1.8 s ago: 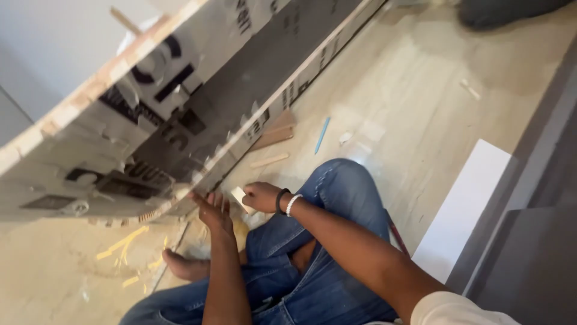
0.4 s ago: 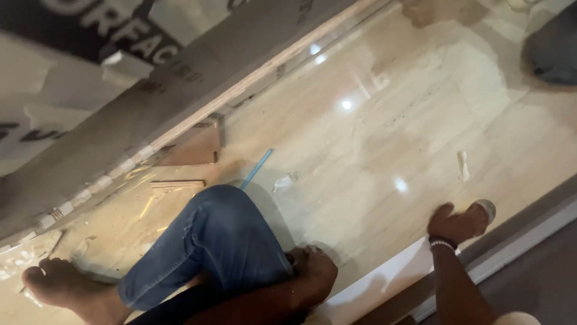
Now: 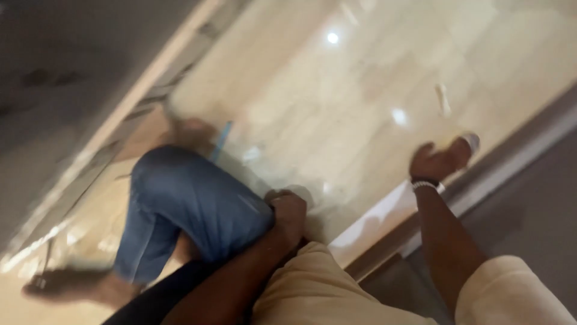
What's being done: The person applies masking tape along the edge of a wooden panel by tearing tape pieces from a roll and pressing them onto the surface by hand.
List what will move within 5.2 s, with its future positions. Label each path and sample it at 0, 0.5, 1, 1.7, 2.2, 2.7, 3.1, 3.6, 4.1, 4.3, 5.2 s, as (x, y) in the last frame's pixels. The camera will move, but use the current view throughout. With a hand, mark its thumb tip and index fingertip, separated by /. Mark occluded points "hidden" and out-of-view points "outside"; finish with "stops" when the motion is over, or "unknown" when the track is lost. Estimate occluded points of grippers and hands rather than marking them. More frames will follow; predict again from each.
masking tape roll: (464, 145) (494, 154) (497, 260) (463, 237) (427, 214) hidden hidden hidden (315, 87) (275, 106) (260, 110)
red-handled pincers: hidden (368, 225) (313, 317) stops
left hand: (293, 206)/(287, 194) (341, 214)/(341, 207) (326, 220)/(312, 211) (145, 202)/(150, 198) (162, 181)/(159, 177) (170, 182)/(179, 175) (159, 200)/(168, 195) (161, 195)/(170, 183) (133, 197)/(150, 181) (121, 203)/(143, 186) (123, 198)/(147, 179)
right hand: (434, 141)/(464, 135) (461, 157)/(491, 152) (461, 251)/(491, 249) (412, 189)/(434, 180) (404, 212)/(424, 204) (446, 229)/(461, 216) (376, 269)/(381, 251) (331, 198)/(333, 193) (329, 53)/(325, 64) (274, 80)/(267, 85) (255, 71)/(249, 78)

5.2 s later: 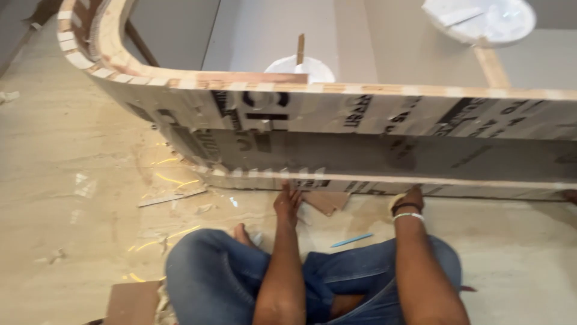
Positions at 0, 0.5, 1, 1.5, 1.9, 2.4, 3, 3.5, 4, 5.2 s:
masking tape roll: (399, 203) (342, 212) (321, 219) (319, 217) (321, 215) (321, 231) (327, 226) (318, 237) (327, 243) (327, 243)
piece of masking tape: hidden hidden hidden hidden hidden hidden (318, 203) (314, 188) (332, 199) (336, 185)
left hand: (284, 184)/(290, 187) (329, 188)/(324, 198) (325, 214)/(317, 207) (315, 197)/(310, 199) (313, 197)/(313, 198) (307, 190)/(305, 191) (318, 196)/(314, 195) (314, 186)/(307, 182) (333, 191)/(334, 182) (337, 182)/(338, 177)
right hand: (421, 182)/(406, 183) (344, 206)/(340, 203) (317, 223)/(315, 223) (324, 214)/(316, 215) (322, 216)/(320, 200) (320, 216)/(310, 214) (330, 203)/(322, 205) (311, 228)/(320, 215) (332, 212)/(333, 211) (335, 193)/(332, 192)

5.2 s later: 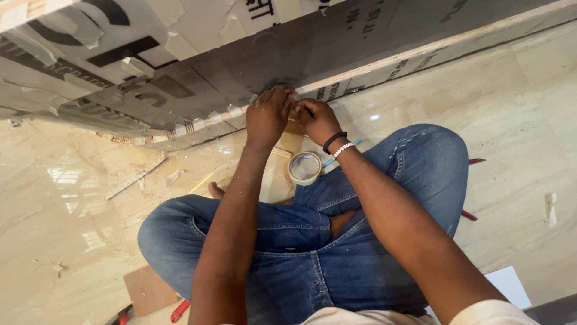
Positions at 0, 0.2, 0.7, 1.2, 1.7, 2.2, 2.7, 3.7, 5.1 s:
piece of masking tape: (294, 101) (295, 99) (295, 98) (296, 98) (292, 87) (293, 96) (295, 98) (294, 98) (294, 93)
left hand: (291, 98)/(290, 91) (292, 97)/(289, 91) (290, 93)/(286, 88) (289, 94)/(286, 85) (285, 86)/(282, 83) (293, 107)/(288, 109) (299, 111)/(304, 103) (291, 107)/(298, 107) (283, 117)/(279, 125)
right hand: (298, 111)/(295, 111) (299, 106)/(294, 108) (302, 108)/(296, 110) (302, 110)/(305, 110) (299, 130)/(295, 92) (304, 126)/(299, 93) (297, 127)/(293, 93) (299, 104)/(291, 98) (300, 174)/(307, 167)

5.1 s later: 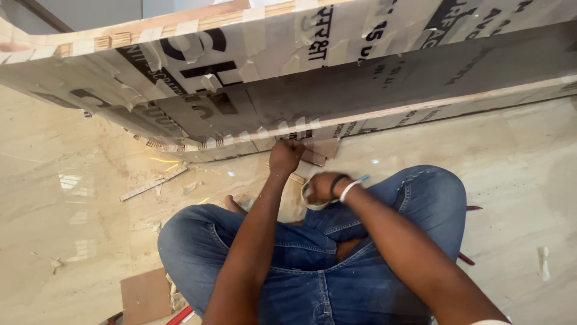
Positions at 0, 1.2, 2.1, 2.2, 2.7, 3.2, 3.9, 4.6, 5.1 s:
masking tape roll: (314, 196) (324, 180) (320, 166) (320, 170) (310, 173) (312, 172) (334, 173) (325, 171) (321, 183)
piece of masking tape: hidden hidden hidden hidden hidden hidden (319, 157) (316, 154) (301, 146)
left hand: (303, 145)/(298, 152) (300, 142)/(300, 151) (315, 163)/(309, 156) (315, 162)/(311, 159) (303, 159)/(298, 157) (305, 156)/(302, 154) (314, 147)/(311, 146) (316, 151)/(313, 148) (305, 144)/(300, 140)
right hand: (311, 199)/(318, 194) (318, 183)/(327, 183) (324, 171)/(319, 172) (324, 170)/(320, 173) (318, 151)/(318, 142) (308, 159)/(310, 150) (327, 165)/(323, 157) (329, 154)/(321, 153) (315, 174)/(322, 164)

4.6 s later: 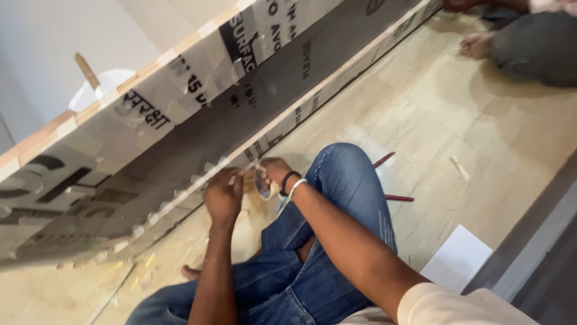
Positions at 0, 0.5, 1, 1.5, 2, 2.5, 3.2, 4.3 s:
masking tape roll: (264, 182) (264, 196) (270, 201) stops
piece of masking tape: (248, 172) (223, 174) (250, 160) (251, 145) (253, 143) (253, 140) (255, 146) (252, 140)
left hand: (240, 172)/(237, 170) (226, 171)/(220, 170) (248, 160)/(244, 158) (250, 144)/(244, 141) (248, 138)/(244, 138) (245, 136)/(244, 136) (263, 170)/(263, 162) (250, 156)/(251, 150)
right hand: (263, 164)/(256, 167) (257, 189)/(262, 177) (256, 164)/(258, 155) (254, 154)/(251, 158) (253, 148)/(254, 155) (262, 148)/(257, 149) (266, 144)/(263, 144) (267, 156)/(251, 135)

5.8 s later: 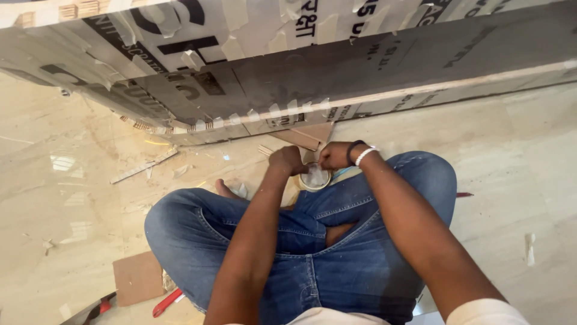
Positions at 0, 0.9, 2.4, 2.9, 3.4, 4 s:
masking tape roll: (314, 176) (319, 133) (339, 148) (333, 141) hidden hidden
piece of masking tape: hidden hidden (329, 132) (339, 119) (338, 115) (340, 108)
left hand: (309, 173)/(295, 161) (310, 131)/(311, 138) (315, 136)/(317, 136) (334, 123)/(329, 117) (334, 104)/(337, 102) (337, 106)/(339, 99)
right hand: (322, 165)/(323, 167) (315, 147)/(320, 138) (343, 131)/(339, 136) (330, 138)/(350, 122) (340, 127)/(340, 129) (339, 118)/(333, 120)

